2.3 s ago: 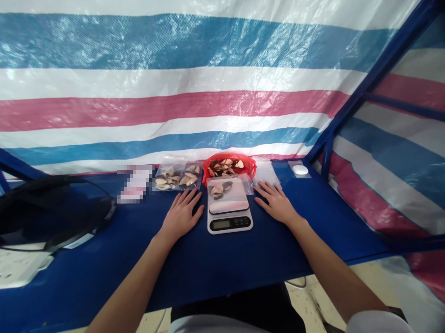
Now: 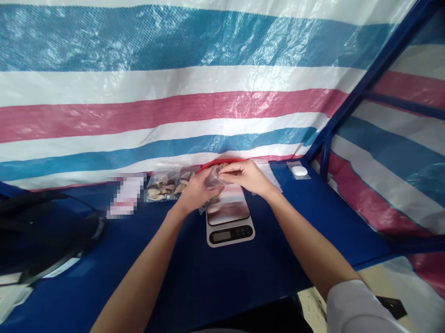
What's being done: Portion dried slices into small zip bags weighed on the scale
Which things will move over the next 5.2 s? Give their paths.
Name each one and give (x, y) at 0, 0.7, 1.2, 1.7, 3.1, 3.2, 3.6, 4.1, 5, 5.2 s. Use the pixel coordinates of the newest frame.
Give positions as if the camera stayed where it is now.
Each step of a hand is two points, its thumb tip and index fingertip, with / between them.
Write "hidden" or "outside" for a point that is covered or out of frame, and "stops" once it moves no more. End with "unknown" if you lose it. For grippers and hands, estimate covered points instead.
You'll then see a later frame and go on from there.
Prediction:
dried slice: hidden hidden hidden hidden (227, 174) (227, 174) (228, 175) (227, 165) hidden hidden
left hand: (223, 187)/(220, 166) (210, 176)/(205, 165) (210, 176)/(206, 165) (212, 177)/(209, 166) unknown
right hand: (221, 178)/(217, 175) (228, 175)/(227, 177) (229, 175)/(228, 177) (229, 176)/(227, 175) (230, 175)/(228, 176) (230, 175)/(228, 175) (230, 175)/(227, 176) (232, 166)/(231, 166) unknown

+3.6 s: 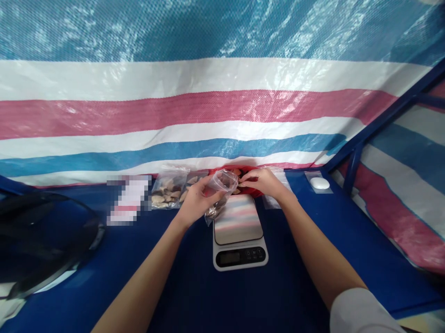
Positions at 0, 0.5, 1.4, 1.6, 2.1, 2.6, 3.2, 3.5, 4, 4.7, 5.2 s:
zip bag with dried slices: (220, 192) (224, 192) (220, 191) (221, 190) (221, 191) (228, 191) (227, 193) (227, 192) (239, 196) (241, 208) (237, 207)
dried slice: (240, 183) (241, 174) hidden hidden hidden hidden hidden hidden hidden hidden hidden
left hand: (226, 191)/(223, 175) (232, 194)/(229, 175) (228, 186)/(223, 172) (228, 187)/(223, 171) (228, 188)/(225, 171) (239, 195)/(237, 173) (240, 196)/(239, 176) (240, 195)/(239, 177) (242, 205)/(238, 182) (221, 217)/(222, 200) (206, 227)/(206, 209)
right hand: (242, 183)/(239, 184) (247, 176)/(245, 175) unknown

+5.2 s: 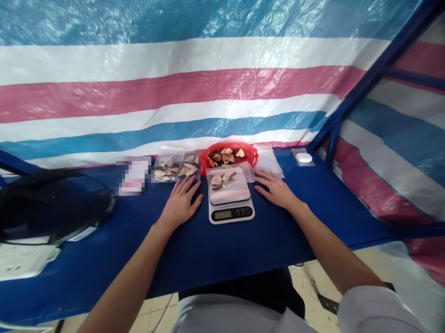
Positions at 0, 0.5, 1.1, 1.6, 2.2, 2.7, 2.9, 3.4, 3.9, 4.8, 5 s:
left hand: (201, 196)/(201, 183) (202, 196)/(201, 183) (202, 194)/(203, 183) (217, 188)/(221, 177) (233, 172)/(234, 162) (236, 156)/(238, 156) (232, 158)/(232, 160) (221, 156)/(221, 159) (220, 158)/(219, 160) (215, 161)/(214, 163) (216, 162)/(216, 165)

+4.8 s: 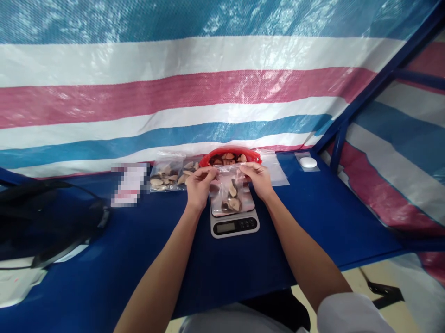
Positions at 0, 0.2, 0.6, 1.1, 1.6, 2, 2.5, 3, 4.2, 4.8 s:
zip bag with dried slices: (229, 191) (229, 192) (230, 193) (230, 196) (231, 198) (232, 199) (232, 199) (230, 201) (228, 201) (232, 200)
left hand: (217, 170)/(216, 171) (218, 170)/(218, 173) (223, 173)/(221, 174) (226, 176)/(224, 179) (225, 177)/(223, 178) (227, 177)/(224, 177) (227, 177)/(225, 179) (229, 177)/(227, 178) (225, 177)/(223, 181) (223, 177)/(222, 180)
right hand: (240, 167)/(241, 167) (240, 167)/(240, 169) (238, 170)/(238, 172) (237, 172)/(237, 175) (234, 175)/(235, 175) (233, 174)/(232, 176) (237, 174)/(235, 176) (234, 177)/(231, 177) (235, 176)/(234, 181) (238, 176)/(237, 178)

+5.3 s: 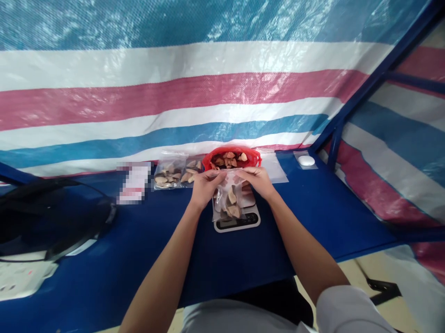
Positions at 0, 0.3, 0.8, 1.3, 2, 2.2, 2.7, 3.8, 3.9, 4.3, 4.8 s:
zip bag with dried slices: (229, 197) (217, 186) (189, 160) (181, 163) (176, 165) (175, 166) (176, 162) (183, 175) stops
left hand: (228, 173)/(226, 176) (215, 166)/(215, 171) (180, 153)/(184, 158) (177, 174)/(181, 169) (177, 177)/(179, 169) (176, 177)/(179, 169) (180, 176)/(180, 168) (206, 198)/(206, 185) stops
right hand: (236, 172)/(234, 176) (225, 179)/(223, 174) (205, 162)/(206, 162) (189, 163)/(189, 159) (186, 182)/(182, 172) (183, 179)/(182, 168) (189, 178)/(184, 170) (258, 189)/(254, 180) stops

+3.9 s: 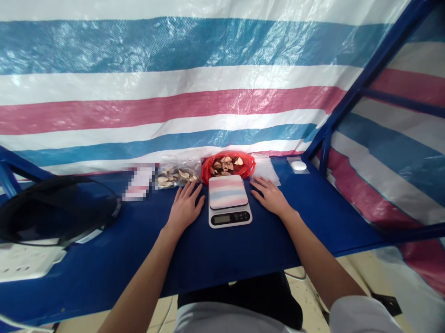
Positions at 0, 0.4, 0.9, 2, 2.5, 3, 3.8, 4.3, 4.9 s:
empty clear zip bag: (265, 169) (265, 169) (265, 169) (265, 169) (262, 169) (262, 171) (236, 183) (224, 178) (211, 184)
left hand: (203, 197)/(203, 185) (203, 197)/(203, 186) (202, 198)/(202, 187) (205, 202)/(204, 190) (205, 202)/(204, 191) (204, 199)/(204, 191) (229, 170)/(233, 170) (212, 170)/(212, 169) (212, 170)/(212, 166)
right hand: (253, 191)/(249, 183) (252, 191)/(249, 183) (252, 191)/(249, 183) (258, 188)/(256, 180) (260, 183)/(256, 181) (266, 176)/(263, 176) (239, 168)/(235, 168) (239, 169)/(233, 172) (212, 171)/(213, 172)

